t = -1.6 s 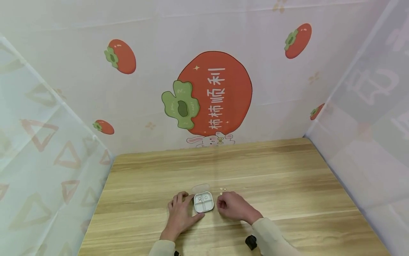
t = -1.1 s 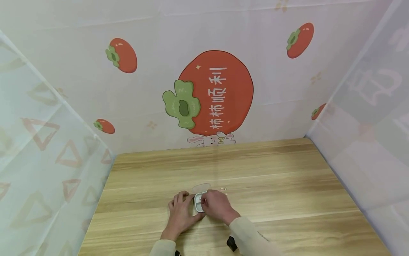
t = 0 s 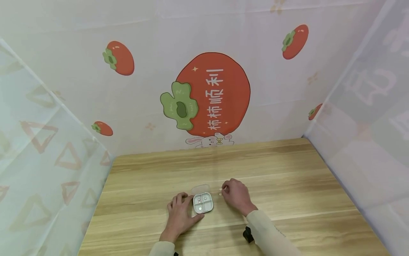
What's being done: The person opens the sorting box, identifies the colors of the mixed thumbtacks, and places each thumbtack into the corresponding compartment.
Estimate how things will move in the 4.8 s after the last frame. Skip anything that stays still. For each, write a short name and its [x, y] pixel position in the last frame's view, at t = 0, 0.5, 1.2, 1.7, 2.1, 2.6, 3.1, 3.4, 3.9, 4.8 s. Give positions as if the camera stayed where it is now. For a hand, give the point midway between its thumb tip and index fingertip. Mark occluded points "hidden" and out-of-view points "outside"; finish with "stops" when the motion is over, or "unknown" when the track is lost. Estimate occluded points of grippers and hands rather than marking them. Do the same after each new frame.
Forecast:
right hand: [219, 192] [222, 192] [221, 192] [222, 191] [221, 191] [221, 191] [224, 191] [223, 193] [218, 202] [223, 196]

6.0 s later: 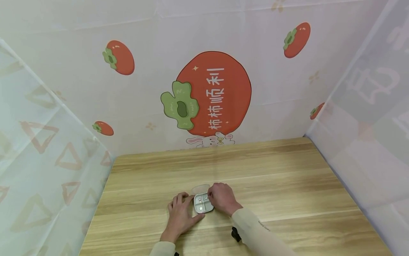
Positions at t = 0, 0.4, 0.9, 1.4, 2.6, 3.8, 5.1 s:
yellow thumbtack: hidden hidden hidden hidden hidden [224, 194] [204, 205]

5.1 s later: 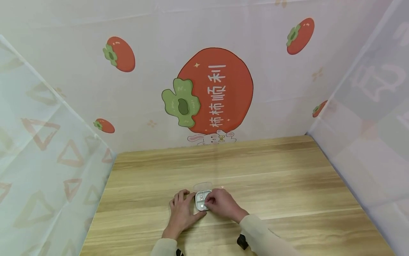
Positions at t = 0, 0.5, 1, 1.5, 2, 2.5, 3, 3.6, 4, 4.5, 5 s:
pale pink thumbtack: [222, 187] [222, 187] [222, 187] [222, 187] [222, 187] [222, 186] [223, 185] [225, 190] [227, 194] [218, 197] [211, 199]
right hand: [203, 205] [200, 208] [200, 207] [210, 196] [223, 187] [220, 187] [220, 189] [221, 197] [224, 194] [218, 195] [209, 202]

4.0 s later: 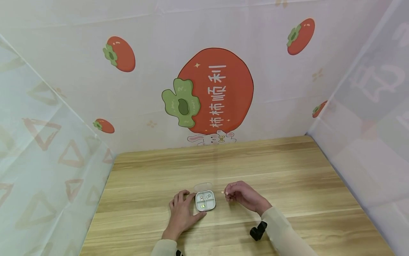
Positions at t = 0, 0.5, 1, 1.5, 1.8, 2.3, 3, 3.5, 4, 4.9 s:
pale pink thumbtack: [227, 194] [219, 197] [211, 200] [210, 201] [209, 202] [208, 203] stops
right hand: [224, 195] [219, 195] [209, 202] [207, 204] [207, 204] [205, 204] [222, 191] [220, 193] stops

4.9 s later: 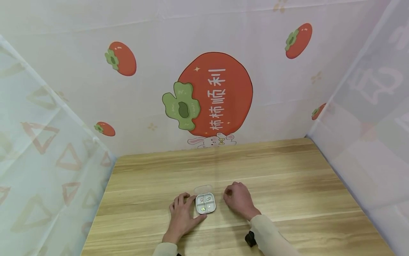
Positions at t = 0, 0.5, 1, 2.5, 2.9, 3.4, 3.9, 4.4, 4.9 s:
right hand: [222, 197] [223, 201] [221, 201] [213, 206] [218, 206] [217, 188] [213, 195] [214, 208] [213, 207]

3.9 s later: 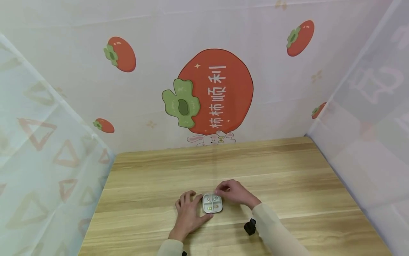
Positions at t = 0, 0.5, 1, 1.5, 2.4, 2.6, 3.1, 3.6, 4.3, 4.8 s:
right hand: [213, 193] [213, 206] [212, 205] [211, 204] [211, 207] [211, 207] [211, 207] [212, 207] [212, 206] [215, 203]

